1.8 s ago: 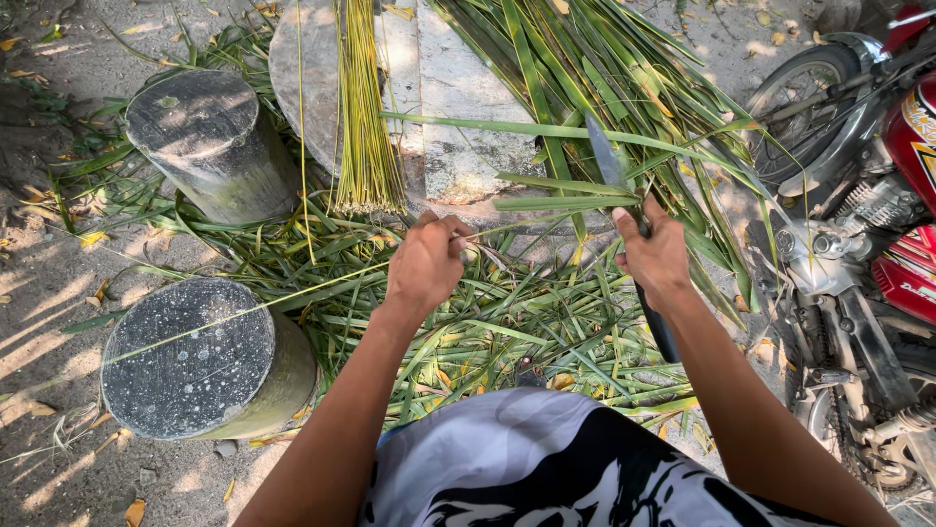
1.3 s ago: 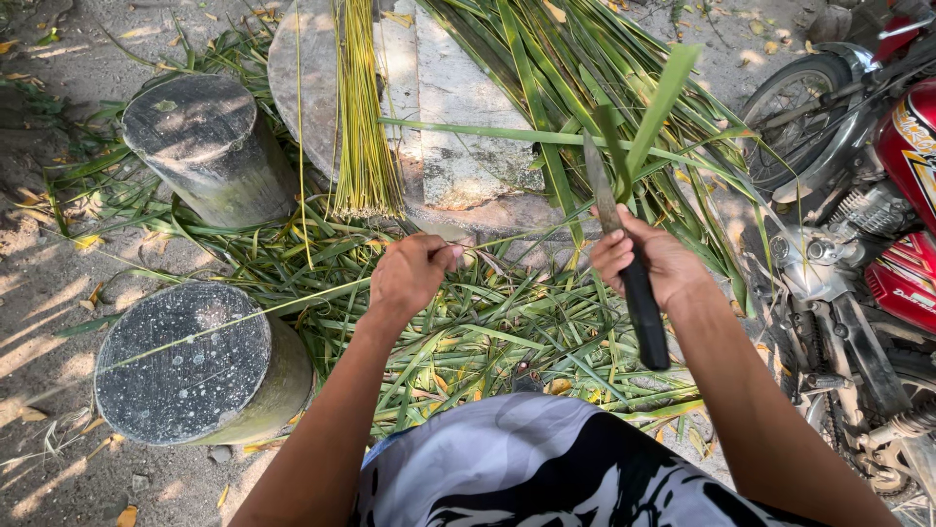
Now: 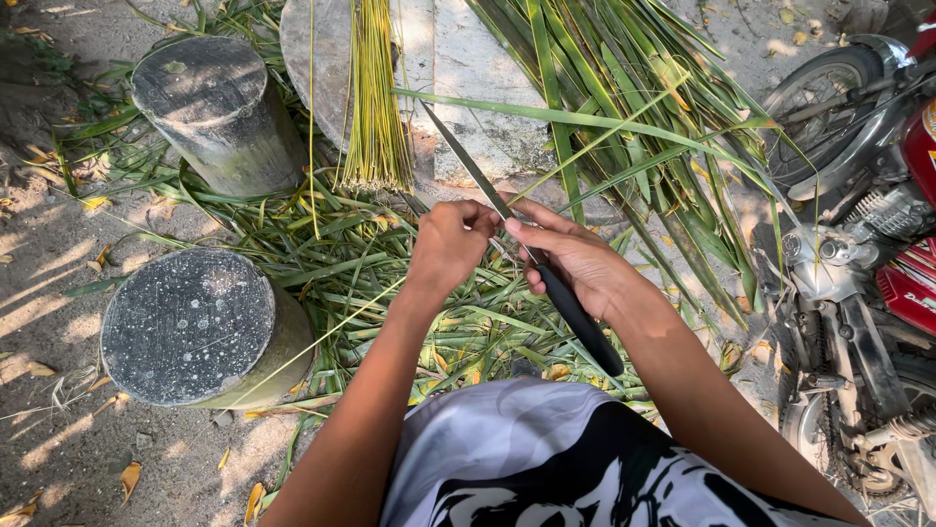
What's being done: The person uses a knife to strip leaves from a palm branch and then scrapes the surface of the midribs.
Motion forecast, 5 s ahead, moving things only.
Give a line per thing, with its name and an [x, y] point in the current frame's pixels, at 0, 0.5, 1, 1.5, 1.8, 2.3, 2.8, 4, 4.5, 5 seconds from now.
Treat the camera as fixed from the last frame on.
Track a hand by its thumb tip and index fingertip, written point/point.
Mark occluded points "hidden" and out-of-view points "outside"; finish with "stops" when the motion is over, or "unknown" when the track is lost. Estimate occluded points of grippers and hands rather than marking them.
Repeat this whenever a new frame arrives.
black-handled knife: [524, 240] [537, 239] [599, 224] [617, 232] [673, 228] [512, 255] [518, 264] [592, 232] [581, 235] [579, 237]
thin green palm midrib: [475, 224] [477, 235] [455, 240] [440, 242] [324, 270] [429, 267] [444, 271] [404, 286] [407, 263] [427, 266]
left hand: [487, 214]/[491, 215] [496, 223]/[503, 214] [489, 226]/[494, 226] [462, 234]/[466, 232] [404, 239]/[407, 243] [485, 231]/[480, 233] [487, 238]/[487, 246] [473, 240]/[478, 242] [484, 228]/[487, 227] [502, 228]/[512, 229]
right hand: [512, 225]/[505, 203] [519, 228]/[521, 209] [585, 185]/[589, 185] [608, 192]/[612, 206] [665, 184]/[660, 190] [495, 232]/[495, 230] [498, 242]/[494, 232] [574, 197]/[579, 201] [561, 204]/[559, 197] [562, 210]/[559, 201]

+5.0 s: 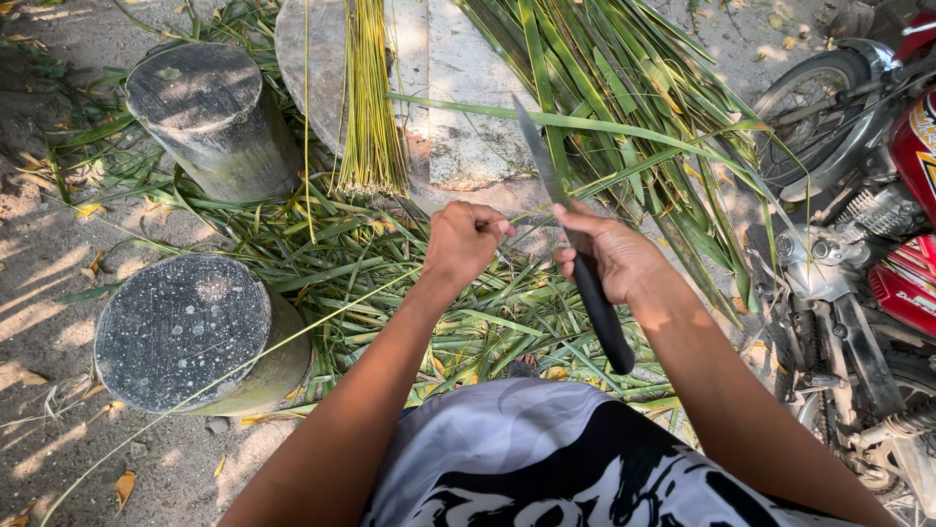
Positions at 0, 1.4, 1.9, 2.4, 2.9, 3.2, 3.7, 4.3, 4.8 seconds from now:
black-handled knife: [575, 237] [553, 182] [483, 171] [464, 131] [435, 145] [451, 157] [489, 161] [656, 234] [704, 342]
thin green palm midrib: [424, 266] [482, 140] [430, 136] [350, 68] hidden hidden hidden hidden hidden
single yellow palm midrib: [307, 120] [307, 120] [307, 120] [307, 120] [307, 120] [312, 78] [332, 63] hidden hidden
long pale green palm leaflet: [594, 124] [594, 124] [594, 124] [561, 155] [542, 158] [559, 156] [586, 173] hidden hidden
left hand: [499, 229]/[509, 230] [483, 142]/[469, 106] [448, 160]/[447, 163] [347, 165]/[343, 153] [329, 195]/[305, 183] [326, 223]/[315, 221] [330, 171]/[323, 166] [562, 178]/[569, 182] [601, 193]/[581, 194]
right hand: [558, 210]/[555, 202] [530, 196]/[531, 192] [466, 190]/[473, 190] [448, 135]/[456, 141] [435, 158]/[440, 152] [456, 166]/[456, 159] [488, 167]/[491, 160] [633, 208]/[642, 223] [682, 319]/[681, 348]

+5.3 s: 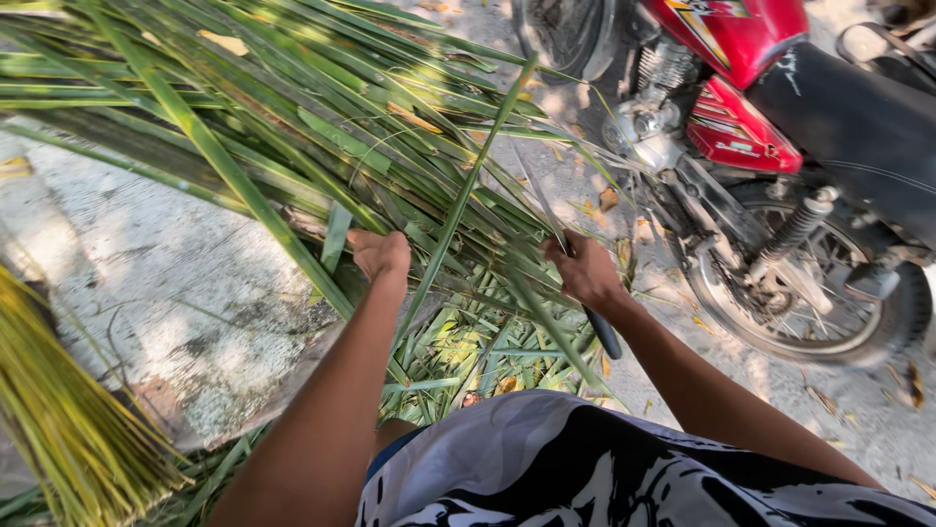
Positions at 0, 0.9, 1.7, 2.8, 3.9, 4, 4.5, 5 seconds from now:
black-handled knife: [567, 253] [439, 235] [453, 246] [467, 251] [452, 247] [451, 247] [436, 263] [422, 211]
palm leaflet with yellow midrib: [534, 249] [600, 165] [607, 148] [632, 180] [561, 82] [572, 145] [570, 117] [459, 152]
left hand: [396, 242]/[357, 238] [397, 275]/[389, 236] [405, 265]/[401, 247] [411, 266]/[406, 256] [391, 236]/[392, 227] [395, 258]/[399, 244] [374, 265]/[376, 237] [253, 341]/[243, 309]
right hand: [546, 246]/[548, 251] [440, 207]/[439, 253] [451, 211]/[438, 259] [440, 202]/[452, 247] [422, 201]/[416, 243] [418, 193]/[425, 238] [397, 220]/[413, 244] [386, 202]/[394, 189]

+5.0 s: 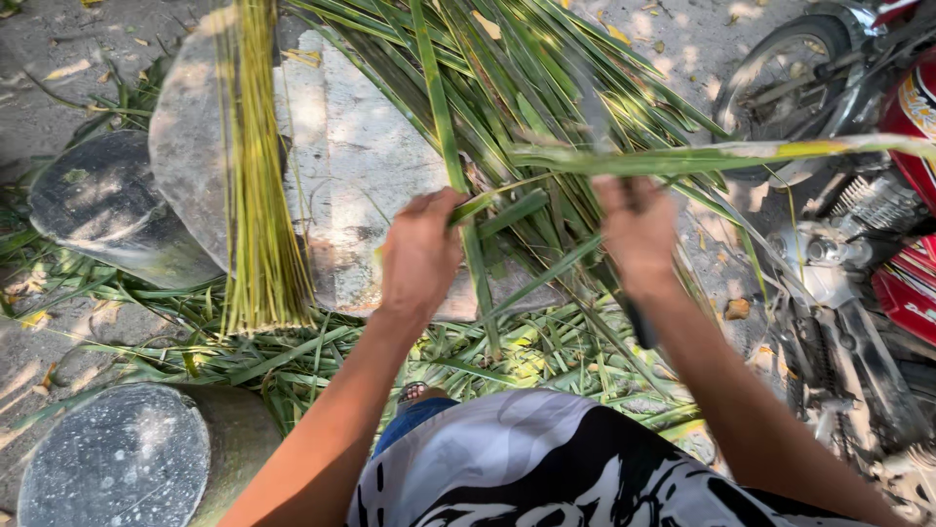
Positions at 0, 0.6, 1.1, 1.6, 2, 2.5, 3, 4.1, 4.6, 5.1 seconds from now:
black-handled knife: [617, 198] [454, 226] [638, 237] [575, 246] [540, 252] [674, 256] [636, 267] [540, 239] [457, 188] [521, 171]
palm leaflet with yellow midrib: [687, 158] [600, 170] [559, 186] [480, 200] [458, 205] [419, 205] [555, 263] [516, 224] [444, 172] [473, 161]
left hand: [452, 226]/[461, 199] [410, 215]/[412, 199] [303, 211]/[328, 199] [446, 205]/[466, 213] [503, 200]/[510, 192] [396, 202]/[404, 203] [379, 208]/[371, 214] [352, 217]/[364, 222] [356, 303]/[343, 321] [377, 255]/[348, 233]
right hand: [596, 175]/[601, 172] [450, 211]/[456, 213] [633, 211]/[643, 204] [566, 221]/[590, 203] [532, 228]/[547, 206] [676, 244]/[675, 248] [633, 241]/[647, 241] [515, 215]/[522, 224] [432, 181]/[429, 181] [504, 136]/[498, 139]

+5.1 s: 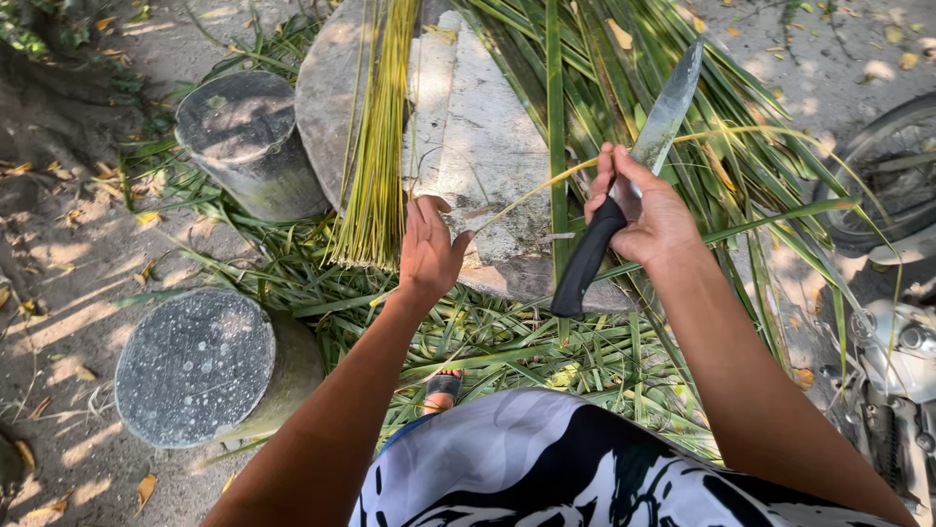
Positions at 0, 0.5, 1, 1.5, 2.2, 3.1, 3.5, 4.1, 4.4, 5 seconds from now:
black-handled knife: [629, 183] [596, 219] [649, 211] [651, 214] [556, 207] [528, 205] [509, 201] [538, 203] [579, 193] [540, 211]
palm leaflet with yellow midrib: [585, 165] [584, 190] [619, 205] [635, 181] [574, 104] [596, 100] [616, 112] [655, 115] [663, 115] [681, 134]
left hand: [466, 235]/[445, 209] [535, 220]/[541, 222] [419, 253]/[414, 251] [430, 241]/[424, 229] [481, 200]/[485, 203] [496, 199]/[496, 191] [488, 206]/[498, 202] [490, 212]/[497, 210] [480, 214]/[487, 217] [490, 214]/[508, 198]
right hand: [622, 149]/[613, 150] [568, 201]/[569, 198] [637, 181]/[637, 182] [665, 198]/[643, 195] [551, 203]/[552, 187] [528, 222]/[527, 183] [512, 212]/[505, 190] [537, 204]/[531, 183] [577, 182]/[580, 164] [538, 212]/[528, 193]

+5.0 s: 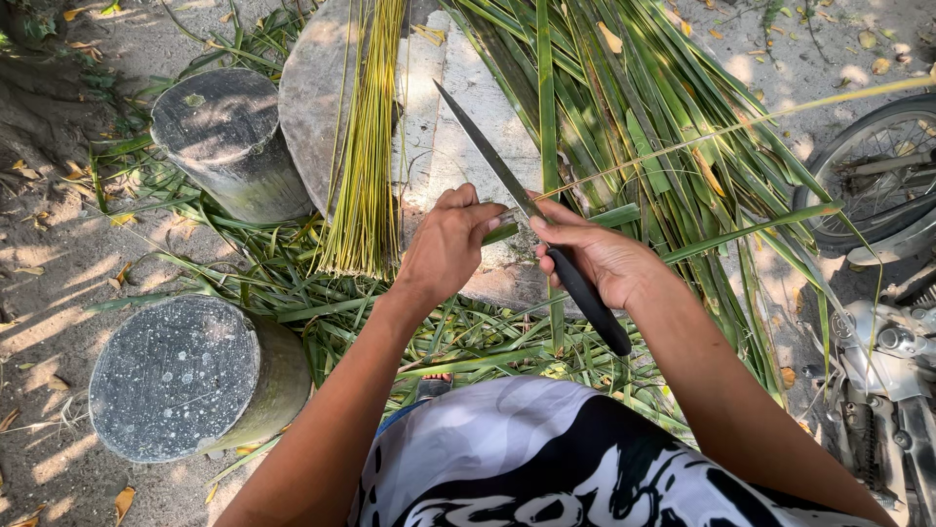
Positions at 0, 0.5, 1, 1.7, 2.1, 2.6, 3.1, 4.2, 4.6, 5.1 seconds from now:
black-handled knife: [535, 221] [625, 203] [558, 254] [563, 287] [629, 259] [479, 268] [493, 289] [591, 276] [630, 266] [575, 282]
palm leaflet with yellow midrib: [680, 145] [679, 172] [696, 184] [647, 212] [561, 248] [547, 236] [530, 256] [586, 248] [581, 252] [553, 258]
left hand: [485, 225]/[503, 207] [467, 246]/[491, 239] [531, 251]/[531, 245] [541, 270]/[548, 263] [464, 274]/[469, 275] [443, 256]/[451, 249] [453, 257]/[457, 256] [469, 248]/[471, 239] [511, 256]/[512, 250] [532, 262]/[532, 261]
right hand: [534, 223]/[523, 202] [625, 198]/[628, 194] [558, 259]/[548, 238] [564, 287]/[563, 254] [625, 241]/[631, 238] [470, 272]/[477, 245] [478, 276]/[498, 260] [578, 270]/[616, 251] [619, 259]/[638, 241] [575, 276]/[590, 258]

